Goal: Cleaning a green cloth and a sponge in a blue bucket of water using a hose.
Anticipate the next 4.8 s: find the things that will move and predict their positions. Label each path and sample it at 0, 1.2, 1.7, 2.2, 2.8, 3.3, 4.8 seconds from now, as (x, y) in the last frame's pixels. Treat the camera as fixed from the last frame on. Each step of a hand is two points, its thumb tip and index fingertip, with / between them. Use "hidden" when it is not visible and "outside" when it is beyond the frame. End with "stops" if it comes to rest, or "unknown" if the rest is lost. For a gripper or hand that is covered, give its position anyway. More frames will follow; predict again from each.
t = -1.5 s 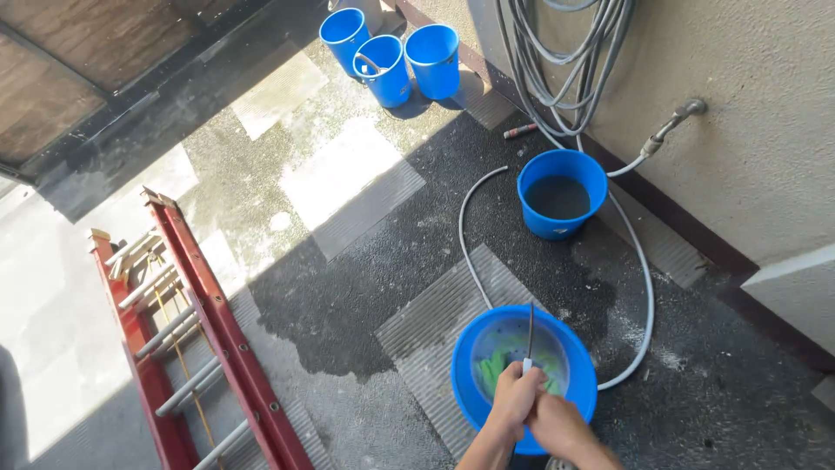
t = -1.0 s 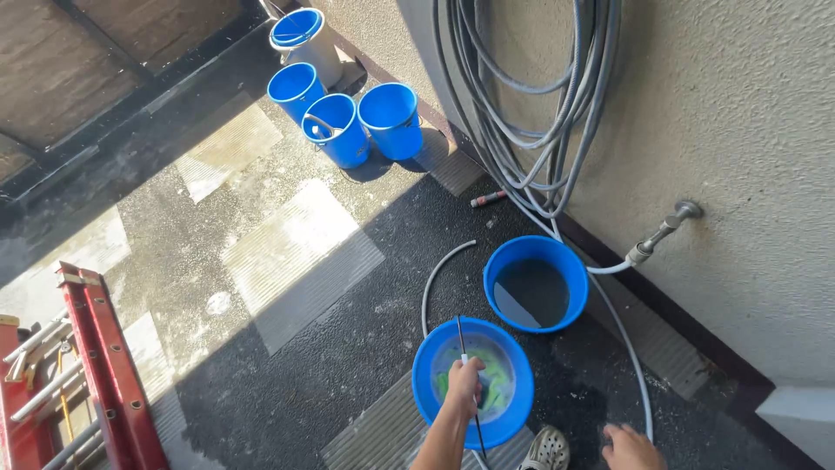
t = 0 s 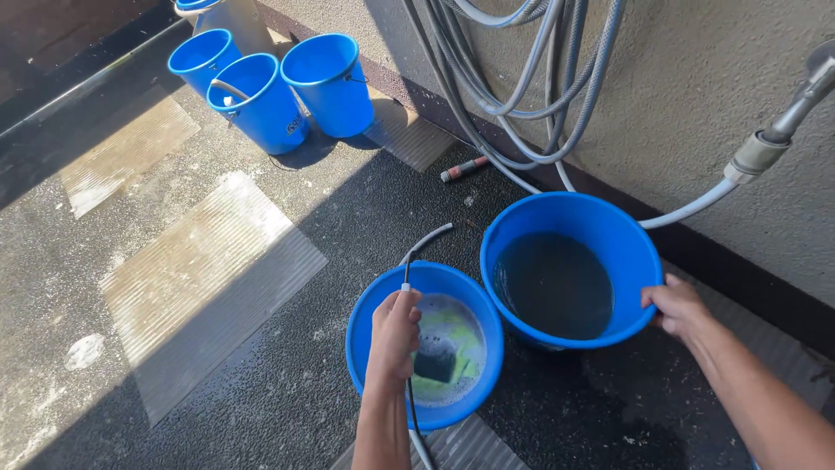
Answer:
blue plastic bucket: (424, 345) (485, 298) (484, 309) (468, 307) (535, 370) (558, 369) (548, 327)
blue plastic bucket: (571, 270) (755, 464) hidden hidden hidden hidden hidden
green cloth: (457, 346) (448, 308) (444, 316) (496, 339) (505, 274) (456, 258) (418, 248)
dark green sponge: (434, 364) (467, 321) (463, 333) (491, 299) (530, 251) (479, 227) (448, 230)
left hand: (412, 291)/(420, 297) (569, 284)/(552, 282) (551, 328)/(549, 315) (487, 315)/(482, 300) (529, 278)/(532, 252) (477, 248)/(472, 225) (424, 237)/(425, 215)

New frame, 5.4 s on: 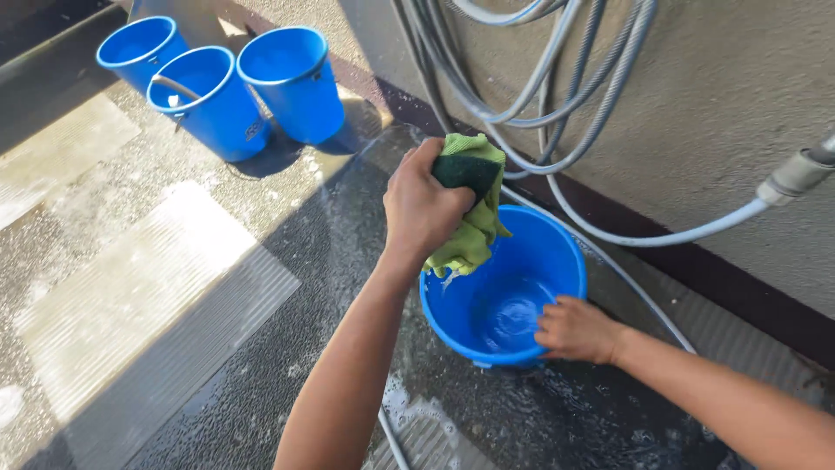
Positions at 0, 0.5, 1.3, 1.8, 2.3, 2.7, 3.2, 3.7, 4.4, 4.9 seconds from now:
blue plastic bucket: (505, 287) (499, 310) (499, 310) (491, 311) (516, 315) (506, 311) stops
green cloth: (467, 225) (510, 278) (505, 292) (467, 327) (467, 327) (467, 327) (467, 327) (467, 327) (486, 303) (497, 311)
dark green sponge: (466, 175) (522, 238) (527, 270) (521, 312) (516, 352) stops
grey hose: (389, 433) (389, 433) (389, 433) (389, 433) (297, 327) (215, 279) (399, 279) (381, 279) (420, 253) (465, 244)
left hand: (466, 190)/(449, 143) (518, 248)/(509, 223) (518, 295)/(506, 261) (368, 338)/(361, 336) (371, 360)/(360, 348) (334, 352)/(338, 342) (342, 398)/(338, 382) (343, 399)/(333, 380) (359, 367)/(347, 351) (347, 372)/(350, 344)

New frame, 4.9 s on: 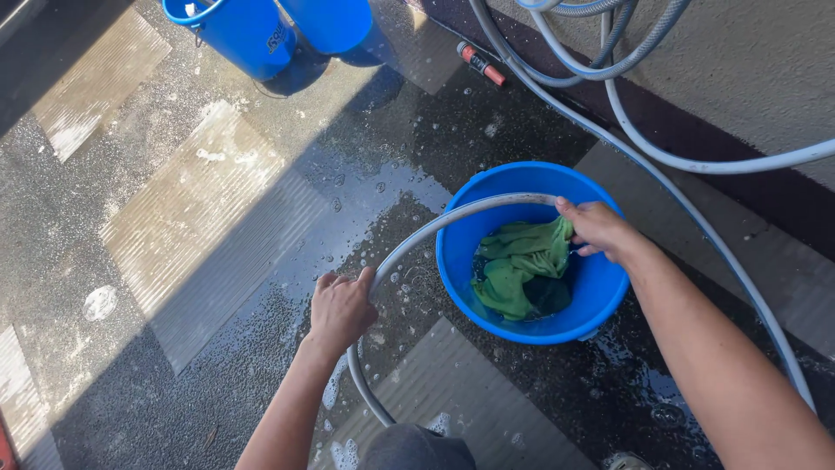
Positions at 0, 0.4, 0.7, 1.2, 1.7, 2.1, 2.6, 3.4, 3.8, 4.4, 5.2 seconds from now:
blue plastic bucket: (532, 252) (532, 252) (532, 252) (532, 252) (532, 252) (532, 252) (532, 252) (532, 252) (532, 252) (585, 225) (633, 246)
green cloth: (528, 255) (512, 272) (521, 279) (510, 283) (518, 272) (518, 272) (518, 272) (518, 272) (518, 272) (518, 272) (599, 270)
grey hose: (437, 225) (454, 238) (444, 248) (435, 251) (486, 208) (460, 233) (483, 276) (745, 132) outside outside outside
left hand: (367, 310)/(370, 283) (391, 281)/(403, 259) (535, 260)/(526, 250) (531, 234)/(532, 236) (492, 248)/(468, 216) (434, 291)/(439, 290) (526, 236)/(515, 209) (578, 183)/(576, 159) (534, 209)/(512, 151) (506, 207)/(495, 197) (605, 244)/(599, 237)
right hand: (562, 197)/(563, 215) (548, 215)/(552, 226) (552, 220)/(557, 233) (544, 226)/(547, 231) (573, 159)/(602, 185) (559, 143)/(559, 173) (538, 198)/(538, 178) outside outside outside (625, 227)/(625, 230)

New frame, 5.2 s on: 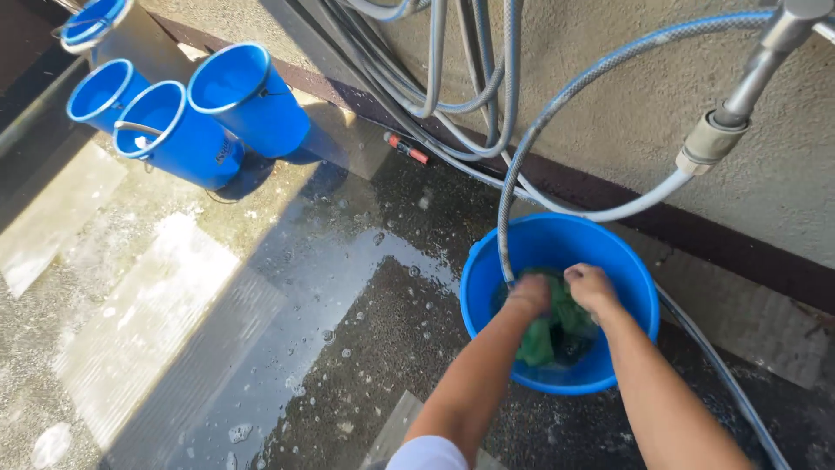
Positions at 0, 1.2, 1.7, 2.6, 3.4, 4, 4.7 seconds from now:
green cloth: (551, 320) (542, 309) (523, 301) (518, 293) (510, 287) (522, 298) (525, 285)
left hand: (550, 293)/(545, 287) (517, 281)/(532, 282) (510, 289)/(525, 291) (496, 268)/(515, 269) (497, 274)/(521, 275) (509, 283)/(498, 275) (506, 276)/(522, 275)
right hand: (565, 274)/(567, 276) (535, 269)/(536, 275) (532, 277)/(531, 286) (521, 260)/(517, 274) (505, 280)/(511, 288) (512, 271)/(510, 269) (509, 271)/(511, 277)

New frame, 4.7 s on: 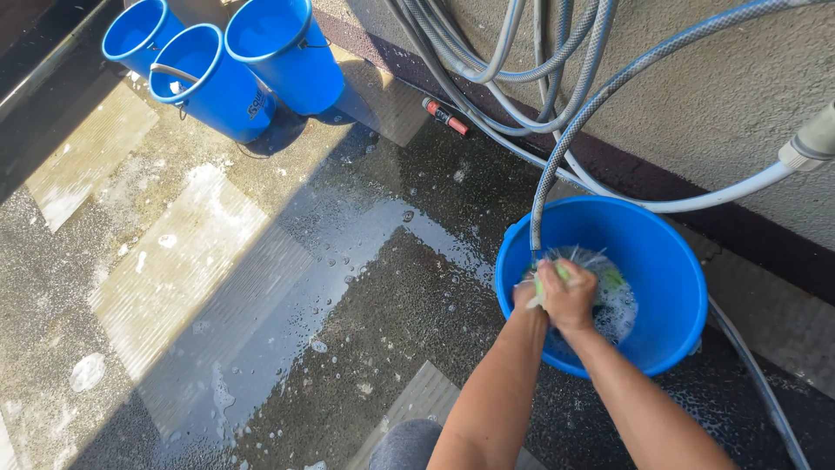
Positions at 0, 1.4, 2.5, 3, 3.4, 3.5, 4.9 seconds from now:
green cloth: (553, 278) (561, 256) (595, 268) hidden hidden hidden hidden
green cloth: (611, 278) (611, 278) (611, 278) (611, 278) (569, 268) (567, 267) (560, 289)
left hand: (531, 265)/(548, 265) (528, 222)/(544, 229) (578, 223)/(602, 237) (593, 267)/(584, 256) (587, 259)/(580, 250) (572, 261)/(567, 252) (522, 245)/(527, 242)
right hand: (540, 263)/(541, 270) (596, 221)/(577, 228) (585, 225)/(606, 233) unknown

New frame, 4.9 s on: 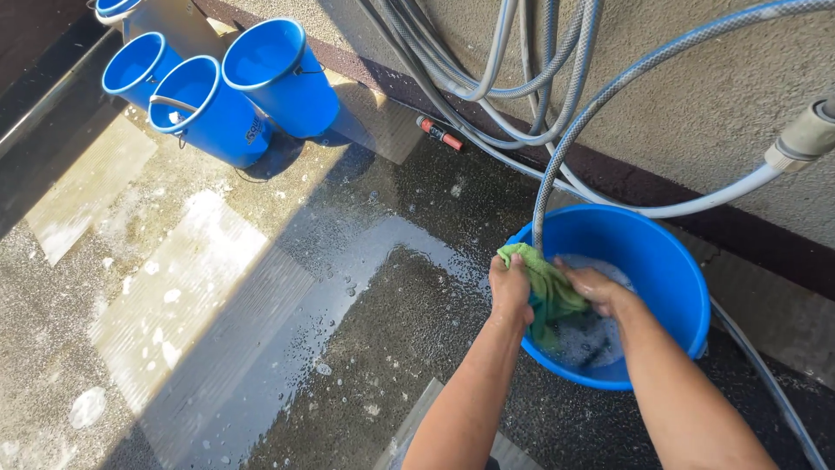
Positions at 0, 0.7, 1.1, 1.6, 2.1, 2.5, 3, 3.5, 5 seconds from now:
green cloth: (545, 287) (561, 300) (544, 260) (562, 307) (550, 324) (571, 296) (611, 244) (567, 267) (568, 330)
left hand: (517, 254)/(521, 250) (579, 299)/(572, 294) (509, 218)/(537, 229) (539, 269)/(551, 279) (539, 294)/(537, 295) (547, 277)/(538, 258) (589, 287)/(572, 268) (549, 266)/(570, 234) (567, 275)/(544, 254)
right hand: (558, 260)/(546, 274) (562, 240)/(553, 253) (573, 275)/(572, 238) (572, 267)/(574, 276) (543, 289)/(541, 272) (529, 282)/(530, 270) (664, 220)/(655, 216) (586, 235)/(566, 238) (590, 258)/(588, 261)

